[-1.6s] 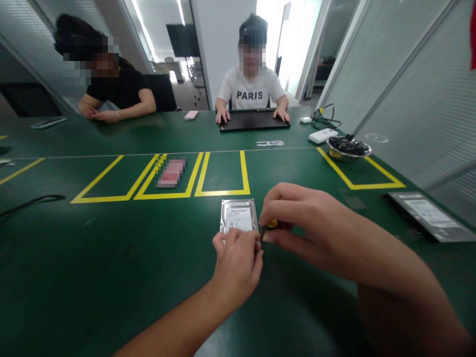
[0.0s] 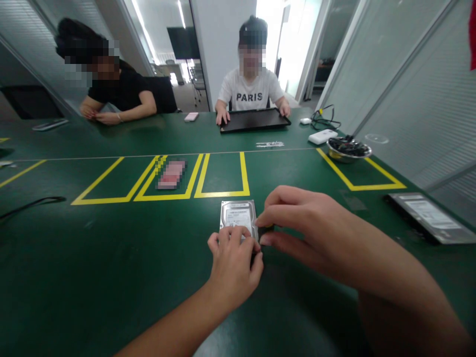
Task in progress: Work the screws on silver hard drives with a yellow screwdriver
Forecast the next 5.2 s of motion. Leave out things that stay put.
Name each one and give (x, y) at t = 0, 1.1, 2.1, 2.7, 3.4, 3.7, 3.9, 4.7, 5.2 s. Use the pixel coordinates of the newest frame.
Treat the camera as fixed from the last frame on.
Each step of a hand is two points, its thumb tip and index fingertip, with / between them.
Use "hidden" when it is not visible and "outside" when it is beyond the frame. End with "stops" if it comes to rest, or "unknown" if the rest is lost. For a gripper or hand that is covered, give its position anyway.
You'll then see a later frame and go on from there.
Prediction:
right hand: (266, 233)/(261, 237) (275, 225)/(262, 230) (277, 224)/(264, 233) (275, 224)/(265, 234) (276, 229)/(269, 239) (276, 231)/(270, 241) (275, 235)/(270, 243) (274, 232)/(269, 242) (277, 229)/(264, 234)

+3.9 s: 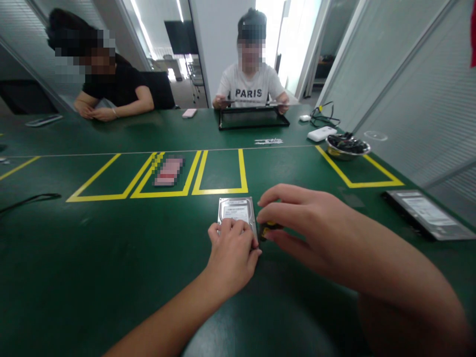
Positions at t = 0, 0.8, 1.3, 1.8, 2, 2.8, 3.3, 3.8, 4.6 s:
right hand: (272, 230)/(267, 238) (271, 227)/(266, 237) (274, 224)/(261, 229) (272, 223)/(266, 228) (271, 223)/(271, 229) (271, 224)/(267, 229) stops

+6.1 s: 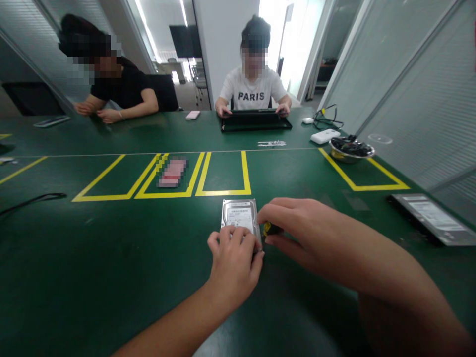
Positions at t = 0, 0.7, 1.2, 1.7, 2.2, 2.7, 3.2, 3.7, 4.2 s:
yellow and black screwdriver: (268, 230) (295, 198) (298, 208) (300, 215) stops
left hand: (257, 250)/(256, 248) (263, 266)/(261, 270) (267, 288)/(268, 288) (269, 285)/(269, 286) (279, 283)/(275, 284) (258, 236)/(240, 196) (277, 232)/(253, 187) (264, 237)/(256, 193) (255, 241)/(240, 192)
right hand: (271, 239)/(266, 238) (290, 202)/(292, 201) (298, 210)/(293, 214) (299, 228)/(298, 228) (298, 229)/(296, 224) (295, 231)/(296, 215) (303, 221)/(307, 208) (309, 217)/(314, 205) (308, 218)/(314, 204)

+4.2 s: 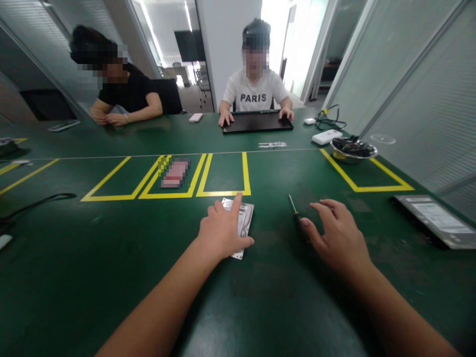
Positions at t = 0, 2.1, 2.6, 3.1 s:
silver hard drive: (233, 227) hidden hidden (72, 222)
right hand: (305, 218)/(312, 205) (299, 224)/(300, 213) stops

